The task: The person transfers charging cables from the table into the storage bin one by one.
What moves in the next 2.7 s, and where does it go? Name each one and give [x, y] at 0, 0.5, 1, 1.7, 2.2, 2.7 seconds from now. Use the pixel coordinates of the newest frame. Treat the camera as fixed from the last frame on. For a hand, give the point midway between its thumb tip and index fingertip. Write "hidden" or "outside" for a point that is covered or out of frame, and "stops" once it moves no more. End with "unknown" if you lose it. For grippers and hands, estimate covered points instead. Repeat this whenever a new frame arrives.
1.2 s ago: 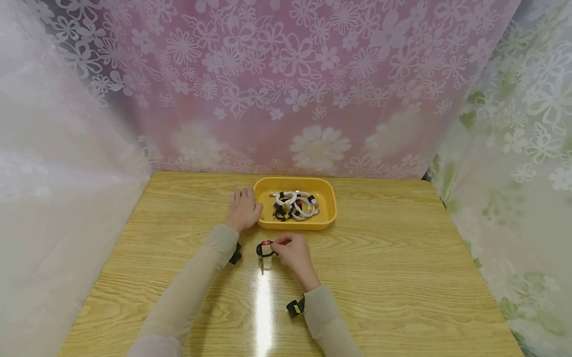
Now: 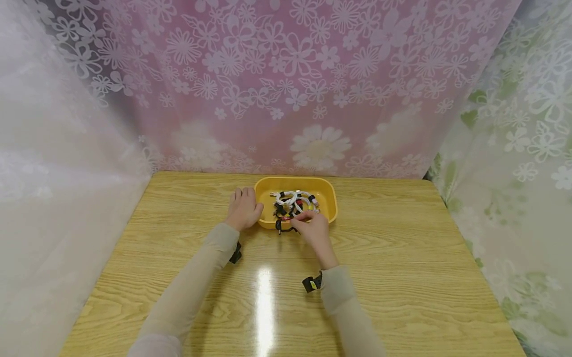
coiled black charging cable with red tie: [286, 225] [296, 211] [299, 208] [305, 202] stops
right hand: [298, 221] [308, 209] [311, 204] [315, 199] stops

